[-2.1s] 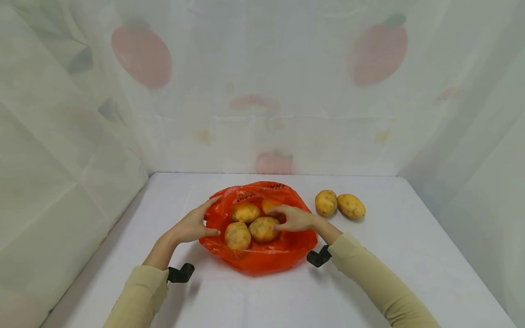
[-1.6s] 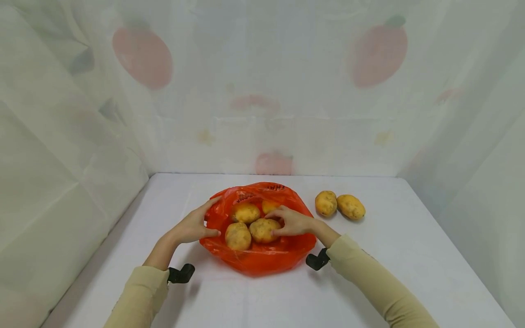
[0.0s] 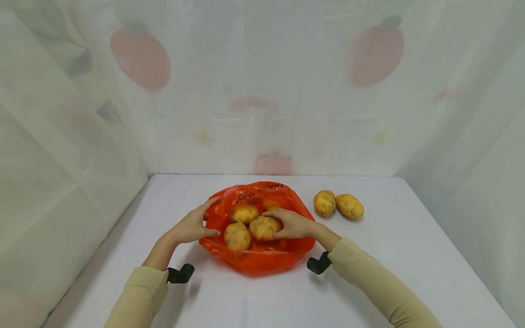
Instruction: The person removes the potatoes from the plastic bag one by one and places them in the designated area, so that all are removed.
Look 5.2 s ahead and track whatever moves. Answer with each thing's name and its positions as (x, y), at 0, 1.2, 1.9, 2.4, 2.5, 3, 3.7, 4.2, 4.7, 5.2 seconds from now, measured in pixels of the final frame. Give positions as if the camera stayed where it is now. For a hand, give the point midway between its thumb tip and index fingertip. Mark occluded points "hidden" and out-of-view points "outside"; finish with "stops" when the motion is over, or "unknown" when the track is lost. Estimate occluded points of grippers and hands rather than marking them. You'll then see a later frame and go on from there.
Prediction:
brownish oval potato: (265, 227) (284, 212) (313, 201) (327, 205) (329, 206) (333, 216) (332, 225) stops
right hand: (261, 227) (281, 212) (310, 203) (324, 206) (327, 208) (331, 218) (328, 225) stops

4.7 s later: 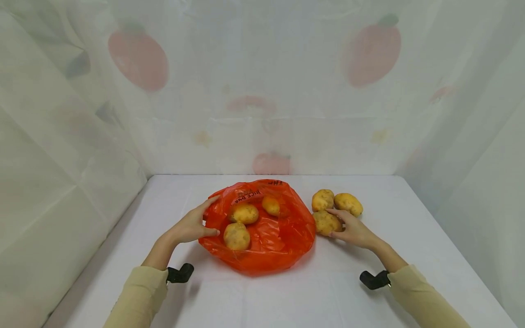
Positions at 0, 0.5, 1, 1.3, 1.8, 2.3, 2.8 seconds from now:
right hand: (323, 224) (323, 224) (325, 222) (326, 218) (316, 210) (297, 207) (282, 209)

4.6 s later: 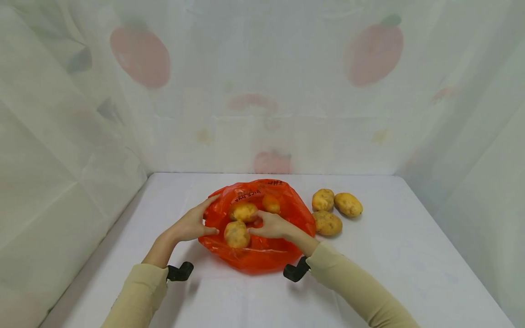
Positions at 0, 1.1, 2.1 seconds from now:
right hand: (243, 227) (234, 234) (233, 234)

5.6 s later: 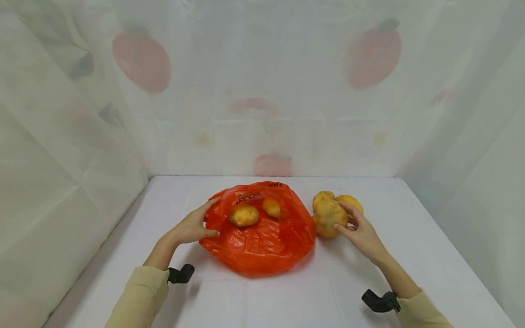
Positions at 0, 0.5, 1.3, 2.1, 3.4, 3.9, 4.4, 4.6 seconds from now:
large round potato: (331, 215) (345, 218) (358, 226) stops
right hand: (331, 215) (347, 217) (358, 224) (356, 226) (362, 218) (357, 210) (340, 204) (331, 202)

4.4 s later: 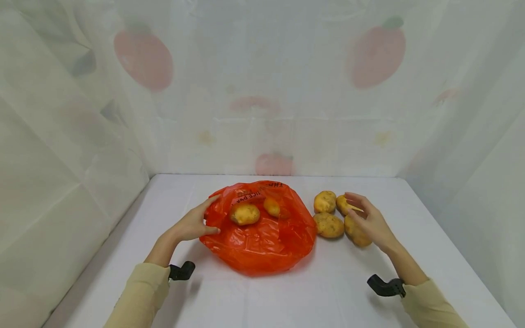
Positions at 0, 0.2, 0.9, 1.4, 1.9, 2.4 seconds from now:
right hand: (341, 204) (332, 201) (299, 201) (280, 199) (266, 200) (257, 201)

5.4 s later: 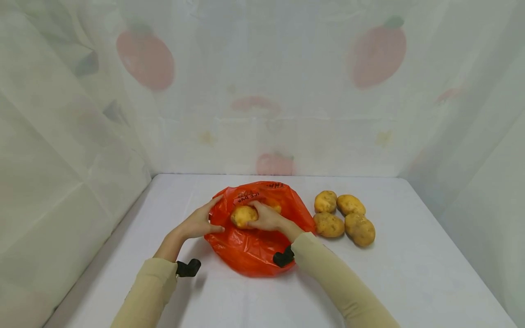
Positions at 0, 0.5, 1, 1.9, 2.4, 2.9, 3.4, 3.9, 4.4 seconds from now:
bright yellow oval potato: (244, 217) (249, 217) (253, 215) (271, 213) (283, 211) (300, 212) (316, 216) (325, 230) (330, 240)
right hand: (240, 215) (244, 214) (248, 213) (266, 213) (279, 211) (296, 211) (315, 217) (324, 231) (328, 240)

